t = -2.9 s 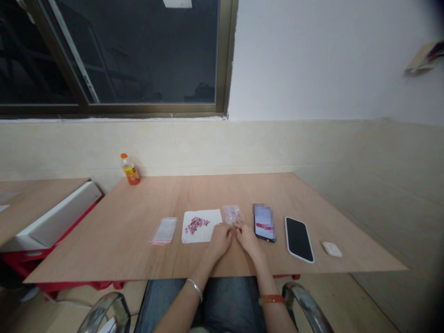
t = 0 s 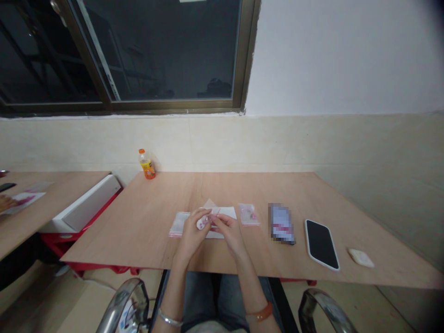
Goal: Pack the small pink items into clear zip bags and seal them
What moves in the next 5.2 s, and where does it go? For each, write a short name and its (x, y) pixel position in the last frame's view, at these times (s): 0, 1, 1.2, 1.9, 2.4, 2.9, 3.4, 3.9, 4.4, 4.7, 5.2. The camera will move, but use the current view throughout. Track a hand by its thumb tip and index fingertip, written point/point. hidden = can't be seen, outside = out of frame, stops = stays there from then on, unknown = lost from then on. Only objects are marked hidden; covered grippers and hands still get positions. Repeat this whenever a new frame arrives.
clear zip bag: (210, 210) (213, 221) (210, 221) (210, 221) (213, 219) (217, 210) (222, 212) (216, 227) (212, 226) (203, 219) (199, 218)
left hand: (210, 221)/(213, 212) (213, 219)/(217, 217) (210, 217)/(213, 218) (209, 216)/(212, 219) (206, 215)/(206, 212) (211, 221)/(215, 210) (217, 223)/(219, 214) (222, 238)/(221, 211) (221, 236)/(216, 213) (210, 225)/(205, 210) (206, 224)/(201, 209)
right hand: (213, 217)/(209, 218) (217, 217)/(213, 220) (214, 218)/(210, 221) (211, 217)/(209, 223) (213, 221)/(210, 226) (217, 219)/(217, 226) (226, 216)/(229, 219) (223, 223)/(220, 224) (222, 221)/(215, 218) (228, 218)/(224, 215) (222, 225)/(222, 218)

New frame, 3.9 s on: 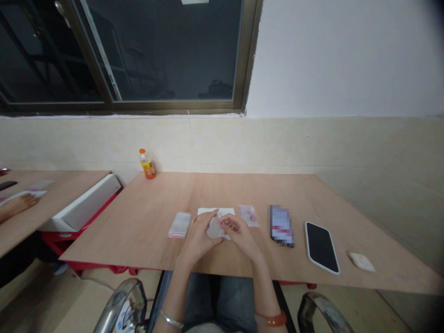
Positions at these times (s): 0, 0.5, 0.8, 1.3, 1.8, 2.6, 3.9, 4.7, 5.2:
clear zip bag: (216, 228) (212, 227) (202, 220) (198, 219) (199, 220) (195, 220) (195, 220) (194, 220) (200, 226)
left hand: (221, 239)/(220, 212) (220, 237)/(215, 214) (209, 226)/(204, 211) (205, 225)/(201, 209) (206, 227)/(202, 211) (201, 225)/(197, 211) (200, 224)/(196, 211) (199, 224)/(195, 211) (203, 234)/(201, 218)
right hand: (222, 224)/(219, 225) (221, 222)/(215, 219) (227, 219)/(223, 216) (222, 226)/(221, 219) (225, 226)/(220, 224) (211, 225)/(208, 224) (209, 222)/(207, 216) (209, 230)/(206, 229) (211, 219)/(210, 219)

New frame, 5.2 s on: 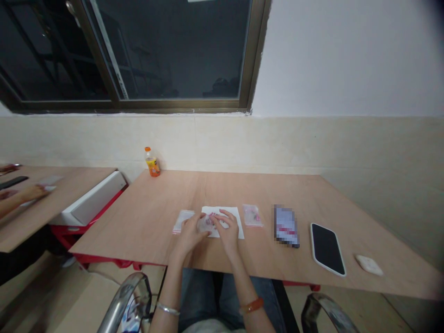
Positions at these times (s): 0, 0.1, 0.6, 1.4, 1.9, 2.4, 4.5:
clear zip bag: (205, 224) (204, 224) (200, 218) (205, 224) (202, 220) (202, 219) (194, 220)
left hand: (207, 232)/(206, 216) (208, 231)/(206, 215) (205, 222)/(201, 210) (210, 232)/(209, 218) (208, 226)/(205, 213) (207, 224)/(204, 211) (200, 224)/(198, 215)
right hand: (215, 217)/(214, 217) (214, 217)/(213, 216) (216, 229)/(213, 224) (223, 215)/(222, 212) (214, 224)/(211, 222) (213, 228)/(209, 227) (207, 228)/(205, 225)

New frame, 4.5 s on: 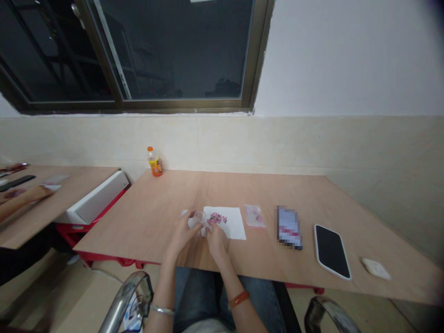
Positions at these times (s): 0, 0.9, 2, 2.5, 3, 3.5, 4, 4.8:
clear zip bag: (196, 220) (187, 218) (199, 220) (198, 219) (199, 219) (199, 219) (207, 222) (217, 227)
left hand: (202, 224)/(200, 215) (191, 216)/(186, 208) (206, 224)/(202, 213) (205, 223)/(202, 213) (204, 224)/(201, 212) (204, 224)/(202, 213) (211, 226)/(208, 214) (215, 220)/(212, 213)
right hand: (209, 228)/(207, 225) (202, 224)/(199, 227) (222, 222)/(221, 221) (212, 227)/(210, 222) (214, 225)/(212, 224) (217, 223)/(214, 222) (212, 215)/(211, 212) (223, 217)/(221, 216)

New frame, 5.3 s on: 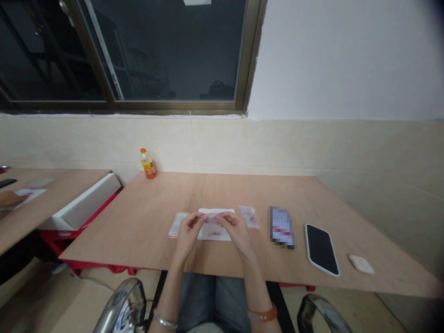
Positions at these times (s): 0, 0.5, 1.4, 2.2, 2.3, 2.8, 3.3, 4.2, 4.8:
clear zip bag: (213, 226) (211, 226) (214, 227) (220, 224) (221, 224) (236, 232) (253, 218) stops
bunch of small pink items: (214, 233) (212, 233) (217, 234) (222, 233) (223, 232) (234, 239) (254, 220) hidden hidden
left hand: (207, 218)/(207, 219) (205, 216)/(206, 217) (207, 216)/(208, 219) (209, 214)/(209, 216) (210, 214)/(210, 217) (230, 227)/(229, 230) (244, 214)/(248, 213) unknown
right hand: (217, 218)/(217, 218) (215, 215)/(213, 217) (216, 215)/(214, 216) (225, 212)/(220, 214) (226, 212)/(221, 213) (245, 225)/(242, 227) (264, 215)/(260, 214) (249, 227)/(242, 220) (196, 240)/(187, 239)

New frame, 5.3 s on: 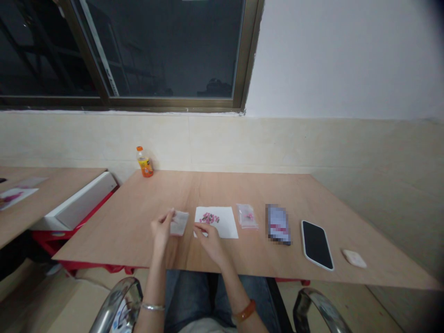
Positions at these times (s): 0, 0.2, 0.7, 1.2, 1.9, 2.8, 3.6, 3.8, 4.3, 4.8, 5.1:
clear zip bag: (178, 221) (188, 216) (202, 222) (208, 223) (214, 222) (212, 228) (189, 218) (189, 217) (193, 219) (193, 220) (197, 223)
left hand: (173, 212)/(175, 216) (187, 210)/(188, 213) (197, 209)/(198, 219) (204, 217)/(202, 209) (212, 218)/(214, 221) (215, 234)/(216, 217) (199, 220)/(194, 206) (199, 221)/(192, 206) (201, 224)/(196, 210) (202, 225)/(198, 211) (204, 229)/(200, 213)
right hand: (195, 228)/(191, 224) (196, 223)/(193, 221) (201, 220)/(196, 216) (214, 215)/(211, 222) (215, 216)/(216, 218) (216, 228)/(213, 219) (219, 219)/(220, 214) (217, 221)/(217, 218) (217, 222)/(216, 222) (218, 224)/(217, 225) (220, 216)/(218, 216)

